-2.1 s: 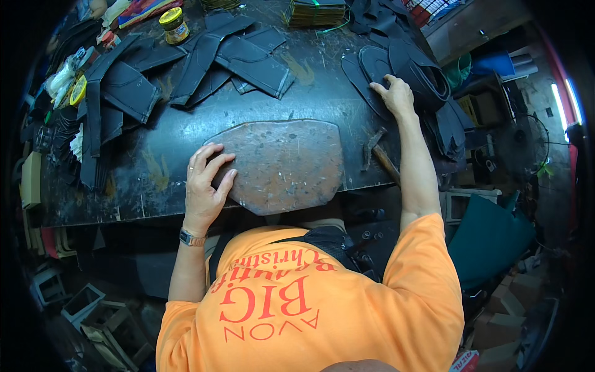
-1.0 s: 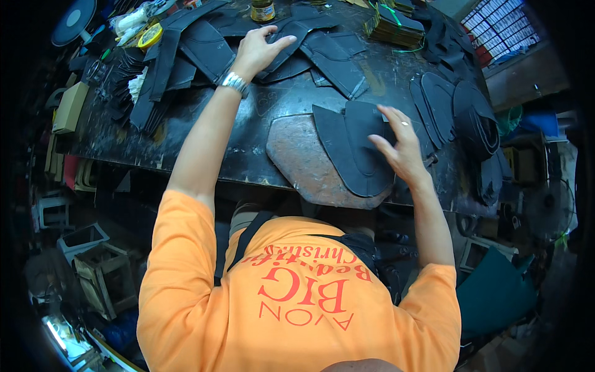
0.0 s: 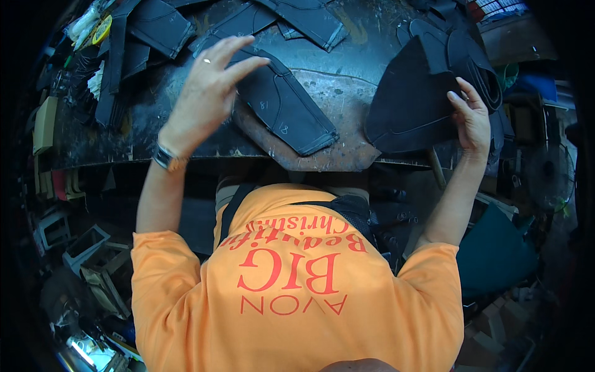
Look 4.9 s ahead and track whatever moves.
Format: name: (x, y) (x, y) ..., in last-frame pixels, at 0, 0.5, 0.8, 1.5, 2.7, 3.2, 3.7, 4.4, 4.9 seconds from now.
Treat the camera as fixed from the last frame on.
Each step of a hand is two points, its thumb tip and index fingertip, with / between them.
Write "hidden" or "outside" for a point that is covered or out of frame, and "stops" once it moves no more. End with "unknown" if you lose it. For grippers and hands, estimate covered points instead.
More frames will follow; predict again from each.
black shoe vamp piece with green lining: (414, 104) (370, 158) (370, 149) (375, 144) (375, 144) (372, 147) (370, 149) (370, 120) (371, 119)
left hand: (230, 78)/(263, 61) (291, 147)/(299, 124) (292, 156)/(302, 137) (302, 158)/(309, 150) (301, 160)/(311, 153) (300, 161)/(308, 154) (300, 161)/(307, 155) (301, 161)/(308, 154) (300, 156)/(308, 131)
right hand: (449, 95)/(453, 78) (351, 131)/(345, 110) (347, 119)/(343, 105) (353, 120)/(347, 103) (349, 116)/(346, 99) (343, 117)/(346, 103) (343, 117)/(344, 100) (346, 175)/(339, 139) (348, 173)/(336, 139)

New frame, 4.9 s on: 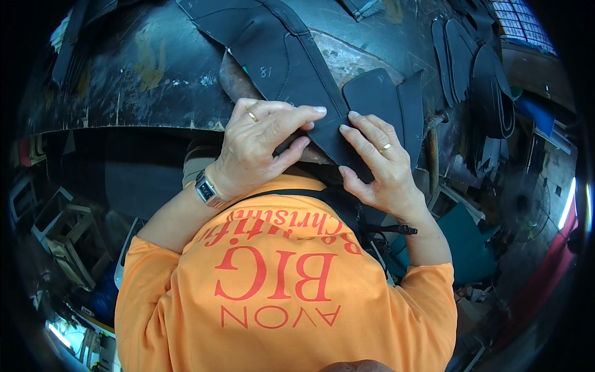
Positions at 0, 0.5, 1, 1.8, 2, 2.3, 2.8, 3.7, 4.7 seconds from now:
black shoe vamp piece with green lining: (385, 110) (387, 110) (386, 111) (387, 114) (388, 113) (393, 117) stops
left hand: (299, 139)/(319, 114) (290, 134)/(314, 97) (288, 133)/(314, 96) (290, 133)/(315, 100) (287, 143)/(310, 121) (295, 174)/(311, 135) (337, 142)/(340, 121) (335, 139)/(355, 134) (302, 80)/(310, 77)
right hand: (349, 167)/(347, 128) (345, 166)/(344, 126) (347, 164)/(344, 130) (342, 164)/(329, 142) (341, 163)/(328, 142) (348, 151)/(359, 115) (377, 135)/(383, 106) (370, 154)/(347, 141) (375, 142)/(367, 121)

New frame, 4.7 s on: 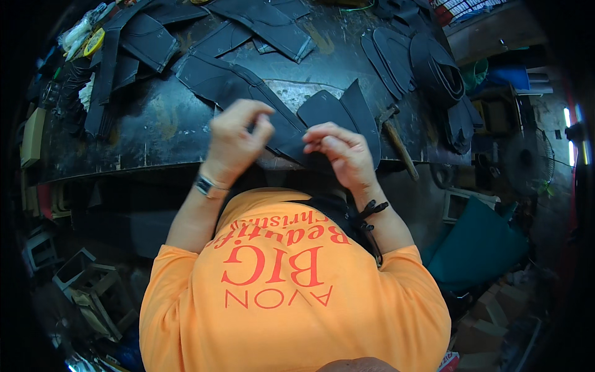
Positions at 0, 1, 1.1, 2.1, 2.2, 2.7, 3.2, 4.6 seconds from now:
left hand: (262, 112)/(266, 109) (318, 158)/(320, 155) (322, 158)/(322, 153) (292, 133)/(293, 130) (291, 130)/(293, 128) (306, 152)/(315, 143) (306, 152)/(313, 142) (298, 153)/(307, 143)
right hand: (326, 140)/(315, 127) (363, 136)/(355, 141) (356, 142)/(353, 139) (323, 150)/(325, 136) (332, 141)/(332, 122) (320, 147)/(305, 127) (321, 142)/(294, 148) (310, 149)/(287, 134)

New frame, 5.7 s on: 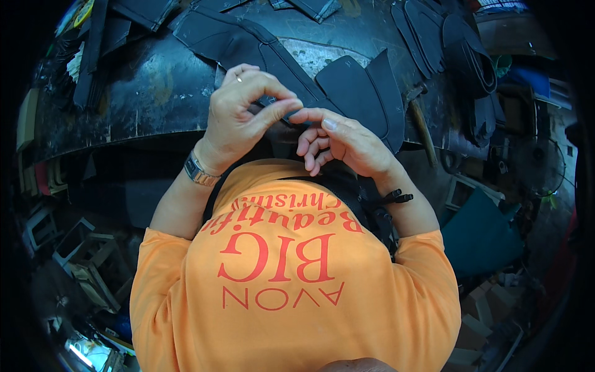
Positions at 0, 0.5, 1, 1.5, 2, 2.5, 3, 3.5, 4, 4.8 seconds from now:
left hand: (292, 106)/(286, 100) (304, 125)/(317, 116) (300, 125)/(308, 125) (294, 121)/(291, 115) (301, 129)/(309, 119) (301, 132)/(315, 121) (301, 124)/(307, 121) (291, 112)/(289, 108) (293, 136)/(304, 129) (287, 105)/(286, 101)
right hand: (325, 117)/(293, 118) (320, 120)/(290, 128) (313, 125)/(285, 149) (318, 118)/(297, 113) (315, 121)/(290, 127) (315, 120)/(293, 148) (314, 119)/(287, 147) (303, 137)/(283, 134) (303, 134)/(287, 134) (312, 131)/(306, 163)

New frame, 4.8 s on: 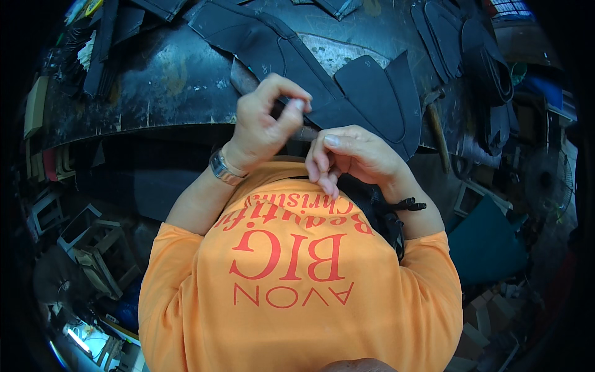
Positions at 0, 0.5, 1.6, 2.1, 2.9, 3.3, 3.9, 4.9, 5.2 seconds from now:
left hand: (305, 102)/(304, 98) (276, 69)/(273, 103) (318, 112)/(322, 124) (324, 118)/(323, 124) (318, 119)/(330, 112) (317, 122)/(323, 117) (271, 64)/(270, 93) (315, 108)/(302, 88) (315, 110)/(299, 93)
right hand: (329, 131)/(322, 162) (354, 110)/(341, 114) (333, 120)/(331, 90) (330, 124)/(322, 94) (336, 115)/(304, 94) (331, 118)/(298, 98) (336, 118)/(335, 76) (331, 118)/(339, 80) (331, 117)/(339, 78)

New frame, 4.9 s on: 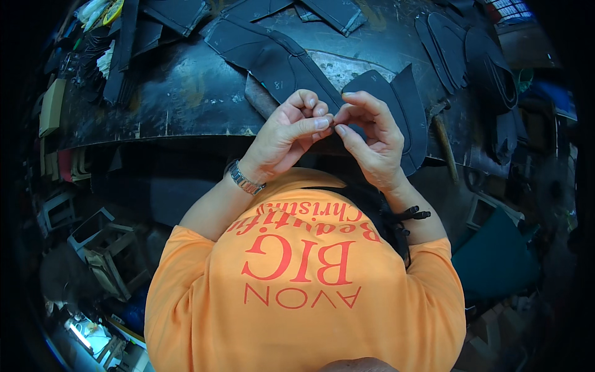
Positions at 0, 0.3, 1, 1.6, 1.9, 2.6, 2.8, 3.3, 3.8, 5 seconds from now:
left hand: (323, 122)/(312, 103) (324, 124)/(309, 108) (327, 124)/(315, 114) (316, 101)/(314, 105) (278, 77)/(286, 100) (311, 111)/(302, 101) (319, 121)/(305, 103) (324, 117)/(311, 103) (322, 114)/(316, 104) (338, 127)/(351, 114)
right hand: (339, 131)/(345, 95) (339, 130)/(346, 93) (342, 125)/(342, 94) (361, 116)/(353, 99) (367, 114)/(354, 106) (341, 125)/(337, 104) (341, 126)/(342, 101) (341, 125)/(346, 96) (342, 122)/(337, 97) (355, 120)/(335, 97)

